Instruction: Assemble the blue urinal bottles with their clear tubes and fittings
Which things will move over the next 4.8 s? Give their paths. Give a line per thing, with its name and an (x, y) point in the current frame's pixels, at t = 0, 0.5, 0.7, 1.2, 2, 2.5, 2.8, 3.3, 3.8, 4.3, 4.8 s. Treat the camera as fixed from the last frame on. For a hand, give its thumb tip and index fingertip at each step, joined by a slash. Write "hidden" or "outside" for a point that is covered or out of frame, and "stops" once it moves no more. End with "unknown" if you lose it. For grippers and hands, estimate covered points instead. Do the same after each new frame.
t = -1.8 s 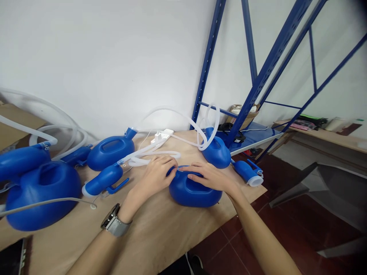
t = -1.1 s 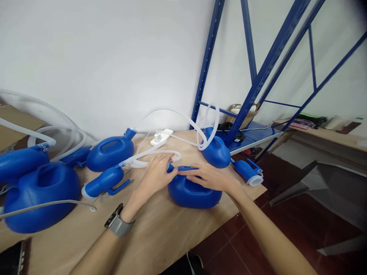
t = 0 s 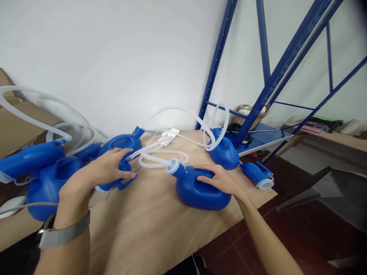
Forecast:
blue urinal bottle: (203, 189) (203, 185) (200, 185) (198, 191) (193, 215) (194, 222) stops
blue receiver cup with handle: (116, 174) (117, 166) (115, 161) (135, 175) (185, 179) (184, 185) stops
clear corrugated tube: (155, 157) (152, 138) (149, 136) (170, 134) (168, 142) (177, 148) stops
blue urinal bottle: (122, 145) (122, 145) (122, 145) (122, 145) (122, 145) (122, 145) (122, 145) (122, 149) (126, 153) (110, 130) (91, 132)
clear corrugated tube: (177, 108) (177, 108) (177, 108) (177, 108) (177, 108) (177, 108) (177, 108) (177, 108) (178, 111) (161, 52) (127, 18)
left hand: (136, 171)/(133, 149) (134, 157)/(126, 150) (135, 145)/(127, 140) (156, 168)/(158, 144) (192, 170)/(187, 161) (178, 218)/(181, 209) unknown
right hand: (198, 177)/(193, 167) (201, 170)/(201, 163) (195, 170)/(193, 163) (196, 167)/(192, 163) (190, 202)/(198, 197) (189, 196)/(196, 191) (190, 196)/(196, 193) (192, 195)/(195, 193) stops

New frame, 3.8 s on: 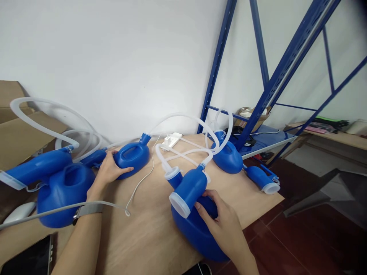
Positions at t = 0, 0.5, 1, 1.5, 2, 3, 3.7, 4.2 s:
blue urinal bottle: (200, 227) (200, 227) (200, 227) (198, 217) (146, 163) (132, 152) (136, 161) (132, 158)
blue receiver cup with handle: (190, 190) (190, 190) (190, 191) (198, 162) (131, 126) (110, 135) (125, 137) (121, 138)
clear corrugated tube: (182, 153) (183, 152) (183, 153) (182, 138) (187, 125) (142, 126) (139, 129) (139, 129)
blue urinal bottle: (131, 158) (116, 137) (98, 139) (112, 154) (107, 156) (99, 161) stops
clear corrugated tube: (181, 115) (163, 62) (131, 32) (149, 93) (160, 88) hidden hidden hidden
blue receiver cup with handle: (261, 179) (261, 179) (261, 179) (261, 179) (261, 179) (261, 179) (268, 177) (240, 180)
clear corrugated tube: (226, 131) (226, 131) (226, 131) (226, 131) (226, 131) (226, 131) (226, 131) (213, 130)
white plastic ring: (271, 187) (271, 187) (271, 187) (271, 187) (271, 187) (271, 187) (273, 186) (239, 189)
left hand: (133, 166)/(118, 149) (119, 149)/(94, 139) (111, 145)/(79, 146) (124, 157)/(98, 152) (120, 159)/(95, 155) (120, 150)/(103, 140) (145, 162)/(143, 153) (145, 158)/(150, 151)
right hand: (198, 201)/(200, 198) (198, 200)/(200, 197) (198, 200)/(201, 197) (214, 196)/(221, 180) (134, 180)/(125, 176) (123, 147)/(120, 145) (239, 150)/(243, 144) (232, 182)/(239, 168)

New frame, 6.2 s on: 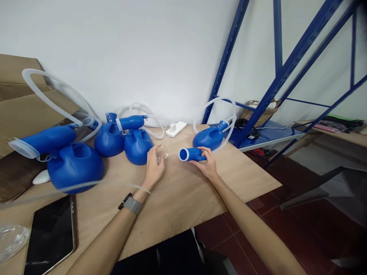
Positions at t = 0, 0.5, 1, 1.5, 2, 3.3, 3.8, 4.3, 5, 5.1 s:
blue urinal bottle: (208, 138) (208, 138) (208, 138) (208, 138) (208, 138) (192, 151) (195, 152) stops
blue receiver cup with handle: (192, 155) (188, 162) (188, 162) (188, 162) (199, 181) stops
clear corrugated tube: (221, 120) (221, 121) (225, 121) (224, 119) (224, 119) (235, 123) (256, 137) (259, 135) (263, 132) (261, 132)
white plastic ring: (183, 155) (179, 165) (178, 167) (178, 170) (170, 158) (175, 157) stops
left hand: (164, 155)/(161, 147) (183, 170)/(179, 173) (178, 170)/(171, 174) (180, 177)/(170, 174) (166, 163)/(165, 162) (163, 165)/(165, 152) (194, 154)/(187, 137) stops
right hand: (190, 161)/(201, 158) (187, 170)/(195, 163) (190, 169)/(195, 164) (189, 169)/(192, 151) (207, 147)/(210, 138) (211, 135)/(211, 133) (205, 140)/(211, 143) unknown

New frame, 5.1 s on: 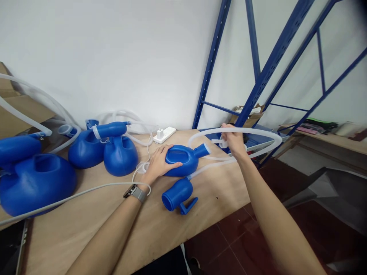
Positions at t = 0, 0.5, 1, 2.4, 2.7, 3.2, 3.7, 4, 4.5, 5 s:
blue urinal bottle: (181, 160) (182, 161) (182, 160) (179, 159) (179, 157) (175, 151) (170, 151) (168, 152) (171, 151) (172, 152)
clear corrugated tube: (244, 137) (252, 148) (244, 144) (244, 145) (251, 144) (231, 164) stops
white plastic ring: (143, 168) (143, 168) (143, 168) (143, 168) (143, 168) (143, 168) (155, 170) (149, 157) (143, 151) (148, 149)
left hand: (181, 163)/(173, 146) (180, 163)/(173, 145) (180, 163)/(172, 145) (174, 159)/(171, 142) (170, 154)/(170, 143) (171, 151)/(166, 143) (158, 172)/(157, 167) (158, 160)/(155, 156) (161, 156)/(159, 143) (164, 144)/(162, 146)
right hand: (229, 122)/(226, 134) (207, 144)/(206, 147) (197, 151)/(206, 146) (208, 136)/(211, 141) (214, 132)/(211, 139) (186, 149)/(186, 151) (172, 164)/(174, 146) (168, 161)/(169, 144) (156, 159)/(159, 144) (156, 158)/(158, 146)

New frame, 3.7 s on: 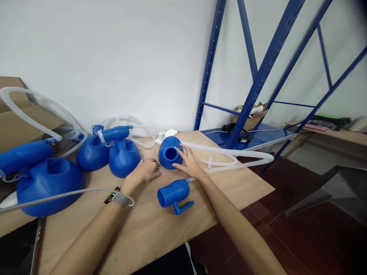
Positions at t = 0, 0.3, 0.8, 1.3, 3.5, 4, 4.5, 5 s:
white plastic ring: (156, 170) (151, 156) (153, 151) (156, 149) (155, 154) stops
clear plastic lid with tab: hidden (146, 173) (145, 173) (145, 173) (146, 174) (142, 160) (137, 154) (127, 138)
left hand: (161, 173)/(160, 169) (159, 161)/(157, 157) (162, 157)/(160, 145) (165, 145)/(163, 147) (151, 175)/(155, 162) (150, 158)/(152, 151) (143, 147)/(143, 143) (124, 138)/(121, 127)
right hand: (174, 165)/(175, 147) (169, 162)/(170, 145) (157, 160)/(160, 146) (158, 160)/(160, 148) (155, 161)/(156, 145) (159, 163)/(160, 145) stops

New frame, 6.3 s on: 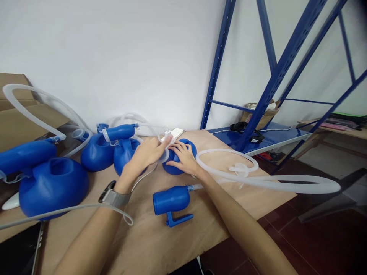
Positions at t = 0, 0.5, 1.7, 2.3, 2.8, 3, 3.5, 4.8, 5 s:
blue receiver cup with handle: (171, 200) (171, 200) (171, 200) (171, 200) (171, 200) (171, 200) hidden hidden (171, 176)
clear corrugated tube: (260, 177) (260, 177) (260, 177) (260, 177) (260, 177) (260, 177) (260, 177) (258, 186) (251, 196)
white plastic ring: (165, 155) (165, 155) (163, 153) (163, 153) (162, 154) (162, 153) (161, 151) (158, 149) (158, 149)
clear plastic lid with tab: (163, 155) (165, 153) (162, 153) (161, 153) (144, 169) (140, 172) hidden hidden (151, 177)
left hand: (172, 140)/(162, 153) (167, 142)/(168, 139) (169, 158)/(166, 147) (166, 159)/(162, 147) (154, 169)/(152, 159) (149, 172)/(147, 165) unknown
right hand: (167, 164)/(167, 149) (166, 164)/(166, 149) (166, 163)/(167, 149) (166, 163)/(166, 149) (167, 162)/(167, 146) (168, 162)/(167, 145) (170, 161)/(167, 144) (188, 170)/(192, 169) (181, 151)/(176, 157)

